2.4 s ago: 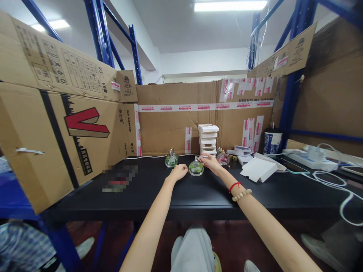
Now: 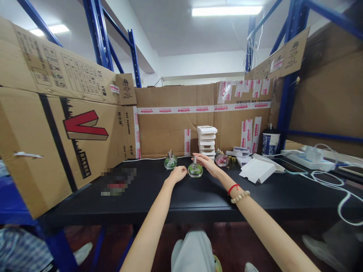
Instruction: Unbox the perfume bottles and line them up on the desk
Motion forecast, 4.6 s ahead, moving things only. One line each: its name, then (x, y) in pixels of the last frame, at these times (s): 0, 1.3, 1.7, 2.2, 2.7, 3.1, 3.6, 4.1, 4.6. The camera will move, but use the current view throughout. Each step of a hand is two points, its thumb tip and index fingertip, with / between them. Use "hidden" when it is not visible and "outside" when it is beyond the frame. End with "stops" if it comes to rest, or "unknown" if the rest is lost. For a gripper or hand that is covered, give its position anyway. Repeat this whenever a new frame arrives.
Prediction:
green perfume bottle: (195, 170) (195, 170) (195, 170) (193, 169) (183, 168) (169, 166) stops
silver perfume cap: (195, 159) (195, 159) (195, 159) (192, 159) (180, 160) (175, 159) (168, 159) stops
left hand: (185, 171)/(188, 173) (185, 171)/(188, 173) (186, 172)/(188, 174) (189, 163)/(188, 164) (185, 161)/(181, 163) (173, 161)/(171, 159) (175, 162)/(168, 159) (171, 159)/(170, 157) (181, 165)/(184, 167)
right hand: (196, 157)/(192, 155) (194, 166)/(191, 156) (193, 168)/(192, 161) (193, 170)/(192, 163) (195, 174)/(189, 170) (197, 172)/(193, 173) (198, 172)/(193, 173) (209, 159)/(206, 160) (216, 161)/(222, 152)

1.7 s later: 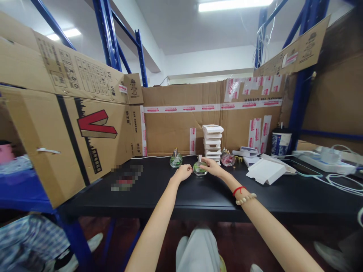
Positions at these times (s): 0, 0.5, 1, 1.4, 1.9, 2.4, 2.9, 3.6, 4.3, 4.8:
green perfume bottle: (200, 168) (198, 168) (188, 167) (174, 164) stops
silver perfume cap: (200, 158) (197, 158) (185, 158) (180, 158) (173, 157) stops
left hand: (191, 170)/(193, 172) (194, 162)/(193, 162) (190, 160)/(186, 161) (178, 159)/(176, 158) (180, 160)/(174, 157) (176, 157)/(175, 155) (186, 163)/(189, 166) stops
right hand: (198, 167)/(197, 160) (198, 168)/(197, 161) (200, 173)/(194, 169) (202, 171)/(198, 172) (203, 171)/(198, 171) (214, 158)/(211, 159) (221, 160)/(228, 151) (221, 162)/(228, 155) (222, 162)/(225, 157) (227, 158)/(226, 153)

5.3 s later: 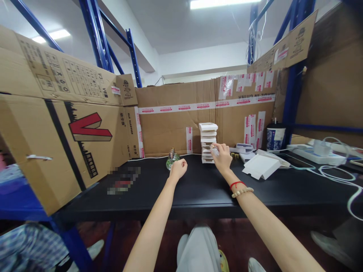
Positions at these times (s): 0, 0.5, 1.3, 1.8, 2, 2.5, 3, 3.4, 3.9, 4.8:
pink perfume bottle: (216, 152) (206, 154) (200, 163) (197, 165) stops
right hand: (212, 149)/(213, 145) (203, 156)/(205, 147) (199, 163)/(197, 155) (198, 160)/(196, 157) (205, 154)/(203, 155) (214, 162)/(212, 161) (214, 161)/(212, 159) (217, 165)/(213, 163) (216, 164)/(213, 163) (220, 159)/(219, 158)

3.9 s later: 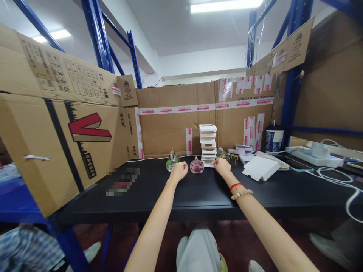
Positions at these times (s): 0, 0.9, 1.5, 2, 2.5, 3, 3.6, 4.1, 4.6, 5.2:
left hand: (185, 168)/(188, 170) (186, 167)/(188, 170) (187, 165)/(189, 163) (187, 166)/(189, 163) (186, 166)/(189, 163) (187, 167)/(190, 164) (199, 170)/(197, 169) stops
right hand: (216, 166)/(213, 165) (220, 161)/(219, 160) (204, 160)/(204, 160) (208, 164)/(206, 164) (210, 164)/(208, 163) (205, 163)/(206, 162) (200, 158)/(199, 155) (199, 157)/(198, 155) (198, 158)/(197, 156) (198, 160)/(196, 157)

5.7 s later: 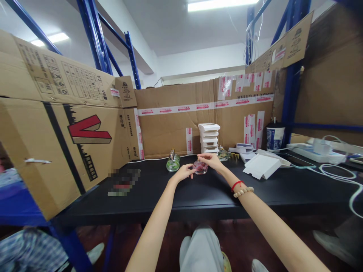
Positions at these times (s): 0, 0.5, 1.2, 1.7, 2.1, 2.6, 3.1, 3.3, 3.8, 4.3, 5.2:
gold perfume cap: hidden hidden hidden (233, 156) (233, 156) (233, 155) (232, 155) (232, 155) (228, 157) (213, 151) (201, 158)
right hand: (198, 158)/(196, 156) (198, 158)/(197, 156) (198, 158)/(197, 156) (198, 161)/(197, 153) (212, 148)/(210, 153) (227, 157)/(231, 150) (233, 159)/(232, 155) (232, 158)/(233, 153) (228, 161)/(227, 158) (214, 149)/(213, 149) (201, 156)/(200, 154)

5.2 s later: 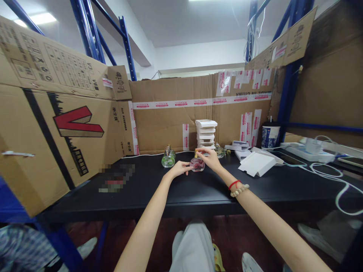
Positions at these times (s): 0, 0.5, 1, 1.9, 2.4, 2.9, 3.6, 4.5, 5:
pink perfume bottle: (197, 164) (197, 165) (197, 165) (183, 165) (176, 164) (172, 163) (169, 162) (166, 163) (164, 163)
gold perfume cap: (196, 154) (196, 156) (196, 155) (179, 157) (172, 155) (169, 155) (167, 155) stops
left hand: (195, 167)/(195, 168) (194, 167)/(194, 169) (195, 165)/(191, 167) (184, 157)/(181, 158) (174, 155)/(164, 151) (173, 154)/(165, 155) (177, 163)/(164, 155) (171, 152)/(175, 154) (179, 157)/(182, 160)
right hand: (197, 153)/(196, 151) (195, 155)/(195, 153) (194, 160)/(193, 152) (193, 170)/(189, 168) (196, 163)/(194, 163) (210, 148)/(204, 153) (209, 151)/(203, 155) (218, 155)/(222, 145) (217, 155)/(222, 145)

